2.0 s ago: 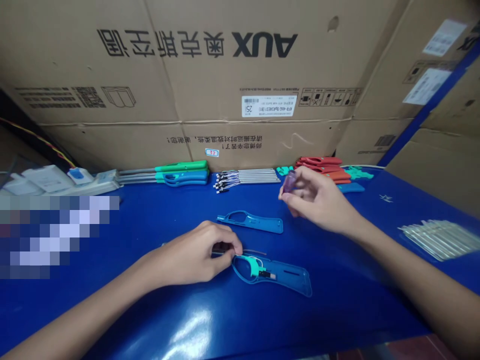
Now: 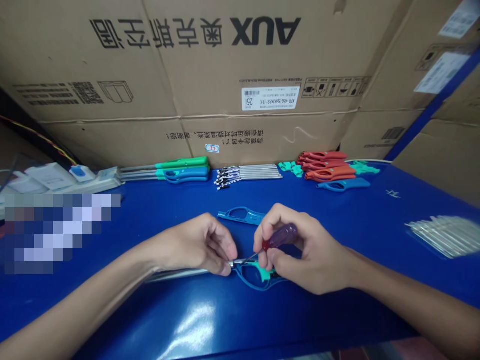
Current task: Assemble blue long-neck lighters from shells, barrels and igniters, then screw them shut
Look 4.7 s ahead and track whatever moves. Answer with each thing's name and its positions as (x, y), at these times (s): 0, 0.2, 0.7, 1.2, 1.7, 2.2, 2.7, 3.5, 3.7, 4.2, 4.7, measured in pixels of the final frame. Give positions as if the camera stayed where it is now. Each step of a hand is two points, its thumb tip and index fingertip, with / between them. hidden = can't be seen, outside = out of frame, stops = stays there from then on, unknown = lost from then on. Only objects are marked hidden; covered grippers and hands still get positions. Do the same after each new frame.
purple-handled screwdriver: (268, 244) (268, 243) (266, 243) (278, 246) (274, 246) (275, 241) (279, 253) (280, 245) (280, 245) (281, 236) (274, 231)
open blue lighter with green trigger and metal barrel: (268, 276) (269, 275) (270, 277) (273, 274) (271, 266) (270, 259) (268, 264) (266, 257) (266, 257) (266, 268) (268, 265)
left hand: (230, 280)/(235, 265) (231, 274)/(236, 265) (236, 268)/(238, 272) (238, 261)/(239, 267) (236, 267)/(239, 264) (235, 264)/(236, 259) (230, 277)/(229, 267) (231, 266)/(233, 264) (235, 264)/(235, 262) (229, 277)/(239, 277) (239, 275)/(244, 252)
right hand: (270, 256)/(268, 246) (271, 256)/(269, 246) (269, 258)/(263, 248) (291, 290)/(291, 261) (285, 284)/(284, 261) (282, 277)/(286, 256) (282, 275)/(284, 263) (278, 269)/(284, 258) (278, 269)/(284, 258) (264, 256)/(284, 251) (252, 239)/(264, 245)

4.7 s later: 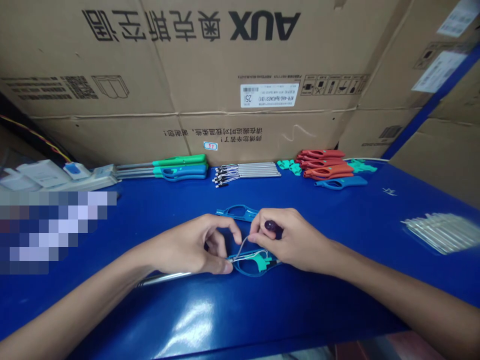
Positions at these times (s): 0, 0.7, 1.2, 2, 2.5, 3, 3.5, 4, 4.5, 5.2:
purple-handled screwdriver: (272, 228) (294, 209) (281, 237) (277, 241) (276, 245) (278, 239) (271, 246) (266, 258) stops
open blue lighter with green trigger and metal barrel: (266, 262) (268, 270) (267, 265) (266, 264) (265, 264) (266, 270) (267, 275) (267, 281) stops
left hand: (237, 272)/(243, 249) (235, 275)/(252, 257) (236, 269)/(246, 260) (234, 272)/(242, 263) (235, 269)/(242, 263) (232, 273)/(240, 265) (233, 274)/(242, 267) (230, 276)/(241, 272) stops
right hand: (250, 237)/(263, 242) (291, 177)/(286, 209) (274, 250)/(270, 255) (266, 247)/(268, 259) (266, 248)/(270, 262) (274, 244)/(267, 251) (267, 263)/(265, 273) (270, 272)/(268, 283) (272, 270)/(276, 277) (276, 264)/(285, 272)

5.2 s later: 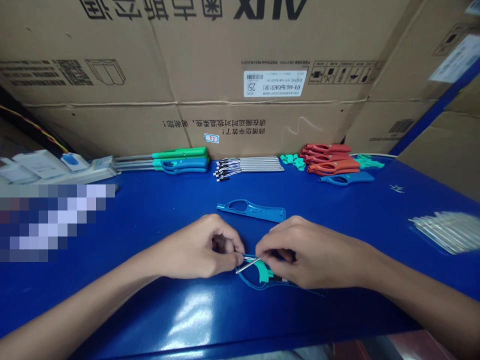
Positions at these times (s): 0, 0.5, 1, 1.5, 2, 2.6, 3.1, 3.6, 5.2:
purple-handled screwdriver: (269, 254) (265, 257) (265, 257) (267, 254) (264, 274) (263, 267) (263, 244) stops
open blue lighter with green trigger and metal barrel: (269, 276) (268, 277) (268, 274) (270, 273) (269, 278) (268, 271) (267, 255) (266, 258) (266, 259)
left hand: (244, 264)/(244, 269) (251, 274)/(247, 271) (241, 288)/(235, 250) (237, 264)/(237, 247) (236, 283)/(238, 248) (234, 273)/(247, 267) (227, 262)/(242, 259) (224, 264)/(243, 261) (223, 264)/(247, 259)
right hand: (278, 261)/(288, 269) (274, 263)/(279, 272) (273, 262)/(276, 275) (276, 261)/(274, 274) (268, 261)/(277, 279) (269, 254)/(269, 268) (277, 244)/(264, 249) (276, 245)/(265, 254) (282, 250)/(278, 258)

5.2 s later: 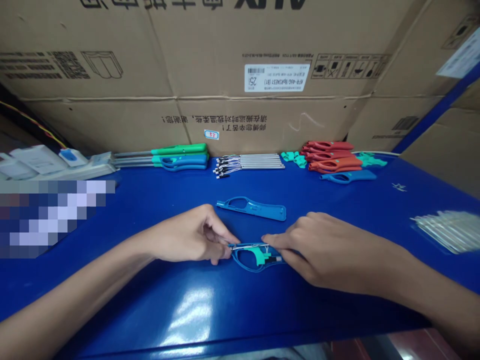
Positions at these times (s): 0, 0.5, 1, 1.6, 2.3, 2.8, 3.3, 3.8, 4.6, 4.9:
purple-handled screwdriver: (264, 245) (264, 245) (264, 245) (266, 247) (269, 248) (268, 245) (263, 220) (262, 217) (258, 215) (258, 215)
open blue lighter with green trigger and metal barrel: (266, 257) (267, 257) (266, 261) (263, 262) (265, 258) (265, 257) (257, 248) (257, 248) (262, 253) (261, 253)
left hand: (222, 261)/(247, 257) (220, 261)/(245, 259) (224, 265)/(245, 261) (225, 263)/(244, 266) (222, 260)/(244, 257) (220, 259)/(243, 258) (224, 247)/(234, 244) (226, 247)/(238, 210) (225, 252)/(231, 252) (226, 251)/(236, 245)

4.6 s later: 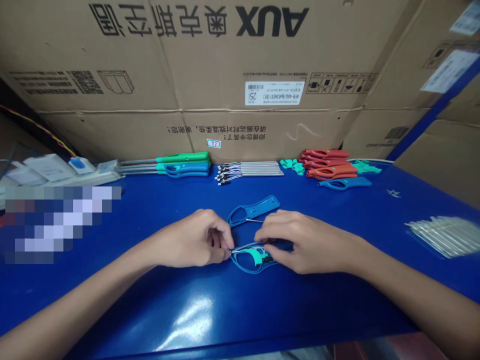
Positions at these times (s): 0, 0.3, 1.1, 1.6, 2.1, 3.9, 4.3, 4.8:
open blue lighter with green trigger and metal barrel: (263, 257) (262, 257) (262, 258) (258, 257) (254, 256) (251, 255) (250, 253) (251, 250)
clear lighter gas tank: hidden hidden hidden hidden hidden hidden (433, 233) (383, 237)
left hand: (228, 257)/(233, 257) (228, 256)/(237, 250) (228, 256)/(242, 255) (223, 252)/(233, 251) (218, 253)/(226, 250) (214, 251)/(217, 253) (216, 248)/(216, 253) (219, 249)/(217, 250)
right hand: (268, 247)/(256, 248) (270, 248)/(256, 252) (271, 248)/(259, 253) (270, 250)/(258, 255) (263, 248)/(250, 251) (306, 222)/(296, 223) (431, 233)/(433, 243) (388, 232)/(372, 230)

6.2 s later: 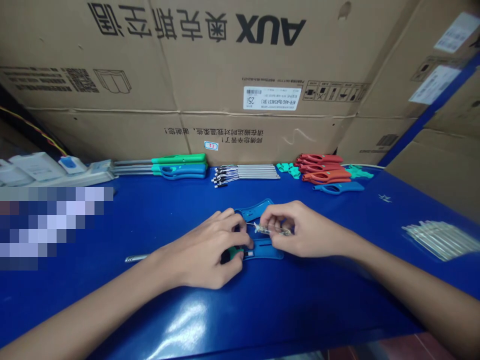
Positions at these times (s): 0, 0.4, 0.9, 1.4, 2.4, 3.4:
clear lighter gas tank: (273, 230) (273, 231) (272, 236) (271, 239) (271, 243) (266, 240)
left hand: (241, 254)/(253, 254) (239, 242)/(247, 246) (238, 258)/(246, 255) (236, 249)/(244, 250) (237, 256)/(247, 250) (238, 243)/(248, 233)
right hand: (275, 237)/(264, 236) (276, 238)/(264, 237) (273, 242)/(262, 241) (274, 248)/(263, 247) (276, 252)/(265, 252) (266, 245)/(252, 249)

